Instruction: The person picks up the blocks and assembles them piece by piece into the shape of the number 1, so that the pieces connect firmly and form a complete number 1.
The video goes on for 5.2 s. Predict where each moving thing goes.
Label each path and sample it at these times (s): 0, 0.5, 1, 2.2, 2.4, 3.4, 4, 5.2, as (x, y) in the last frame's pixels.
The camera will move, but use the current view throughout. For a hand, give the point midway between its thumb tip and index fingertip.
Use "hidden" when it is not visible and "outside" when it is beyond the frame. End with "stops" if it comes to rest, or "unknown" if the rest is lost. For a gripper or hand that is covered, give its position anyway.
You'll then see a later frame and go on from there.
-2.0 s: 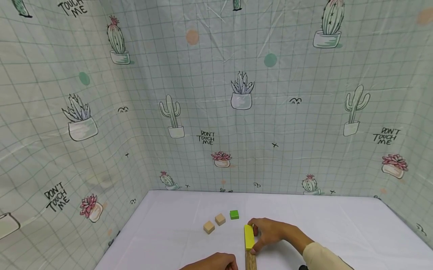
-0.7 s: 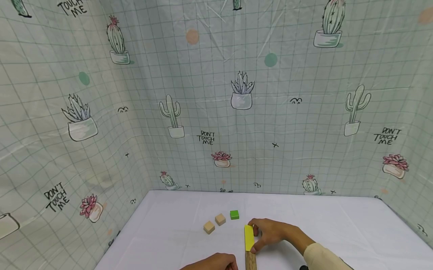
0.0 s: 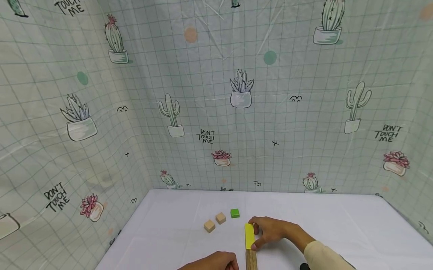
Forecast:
right hand: (252, 234) (252, 234) (252, 234) (250, 221) (248, 218) (241, 213) (238, 213) (236, 213)

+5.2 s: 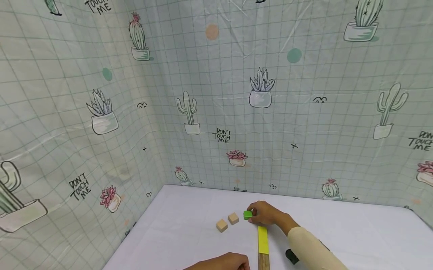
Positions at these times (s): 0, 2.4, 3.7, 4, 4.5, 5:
green cube: (248, 214) (265, 219) (266, 222) stops
right hand: (250, 215) (266, 220) (267, 223) stops

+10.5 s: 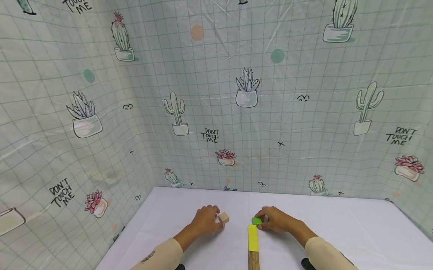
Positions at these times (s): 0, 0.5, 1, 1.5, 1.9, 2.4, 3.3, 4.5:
plain wooden cube: (224, 218) (224, 218) (224, 217) (225, 218) (224, 218) (225, 218) (228, 219) (237, 222)
left hand: (223, 218) (224, 219) (224, 219) (224, 219) (224, 219) (224, 219) (228, 220) (236, 222)

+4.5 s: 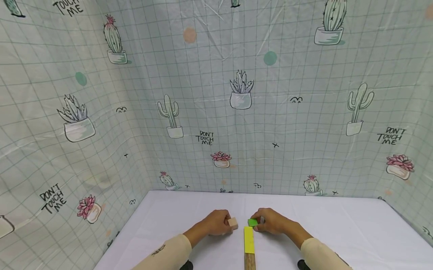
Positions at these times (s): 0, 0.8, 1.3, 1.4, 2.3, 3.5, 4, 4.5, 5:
plain wooden cube: (233, 224) (236, 225) (237, 225) (237, 225) (240, 223) (242, 222) stops
left hand: (232, 224) (235, 226) (236, 226) (236, 226) (239, 224) (242, 224) stops

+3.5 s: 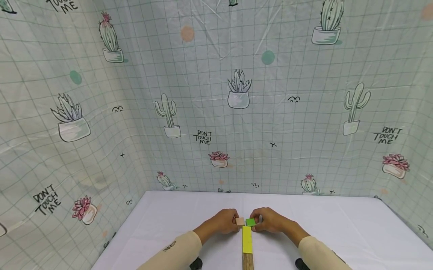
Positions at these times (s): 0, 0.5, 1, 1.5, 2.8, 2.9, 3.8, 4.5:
left hand: (240, 224) (240, 223) (241, 223) (241, 223) (241, 223) (241, 224) (232, 223) (218, 224)

